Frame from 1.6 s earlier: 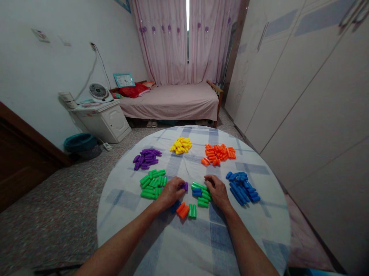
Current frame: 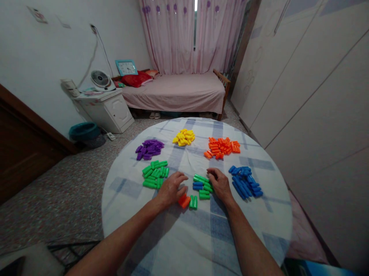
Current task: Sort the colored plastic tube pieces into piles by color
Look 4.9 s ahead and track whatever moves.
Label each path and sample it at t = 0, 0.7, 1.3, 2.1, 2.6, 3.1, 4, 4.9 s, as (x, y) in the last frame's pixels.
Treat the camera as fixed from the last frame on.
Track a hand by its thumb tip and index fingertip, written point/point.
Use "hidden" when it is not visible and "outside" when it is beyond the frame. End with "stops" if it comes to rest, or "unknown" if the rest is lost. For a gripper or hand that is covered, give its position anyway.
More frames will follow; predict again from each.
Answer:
long green tube piece: (204, 182) (204, 182) (203, 179) (157, 169) (152, 170) stops
orange tube piece: (184, 201) (184, 201) (184, 201) (184, 201) (184, 201) (195, 189) (206, 164) (219, 154)
wide blue tube piece: (182, 192) (189, 188) (192, 179) stops
left hand: (186, 187)/(190, 181) (191, 193)/(191, 185) (197, 180)/(201, 175) (154, 173)/(153, 167) (185, 206)/(188, 194) (195, 193)/(198, 186) (193, 169)/(195, 167) (188, 176)/(191, 175)
right hand: (210, 174)/(206, 171) (210, 174)/(206, 171) (210, 174)/(206, 171) (210, 173)/(207, 171) (210, 174)/(207, 171) (210, 174)/(206, 171) (207, 166)/(207, 160) (201, 183)/(198, 176)

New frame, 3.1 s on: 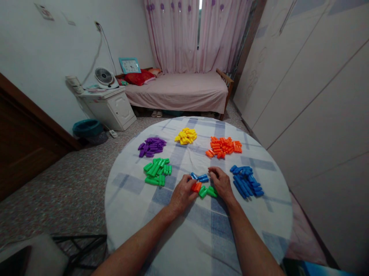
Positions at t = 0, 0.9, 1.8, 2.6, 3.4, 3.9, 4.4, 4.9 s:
orange tube piece: (197, 187) (208, 163) (220, 154) stops
short blue tube piece: (204, 179) (204, 179) (199, 176) (247, 178) hidden hidden hidden hidden
wide blue tube piece: (194, 176) (194, 176) (194, 176) (194, 176) (193, 177) (260, 177) (255, 177) (255, 177)
short green tube piece: (203, 192) (203, 192) (203, 192) (203, 192) (203, 192) (203, 192) (203, 192) (195, 186)
left hand: (197, 191)/(200, 185) (195, 168)/(197, 166) (189, 175)/(192, 173) (189, 174)/(192, 174) (187, 170)/(189, 166) (188, 171)/(190, 167) (190, 176)/(194, 173) (200, 191)/(204, 185)
right hand: (211, 173)/(208, 170) (209, 165)/(209, 159) (203, 182)/(199, 175) (248, 177)/(251, 173) (192, 180)/(191, 173) (259, 173)/(261, 172) (222, 170)/(217, 168) (217, 171)/(212, 172)

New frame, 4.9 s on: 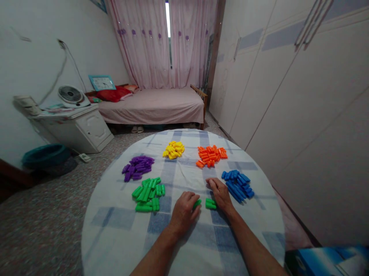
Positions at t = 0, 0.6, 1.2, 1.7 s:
short green tube piece: (197, 203) (154, 181) stops
left hand: (198, 205)/(201, 198) (161, 186)/(163, 182) (205, 206)/(208, 206) (211, 205)/(210, 201)

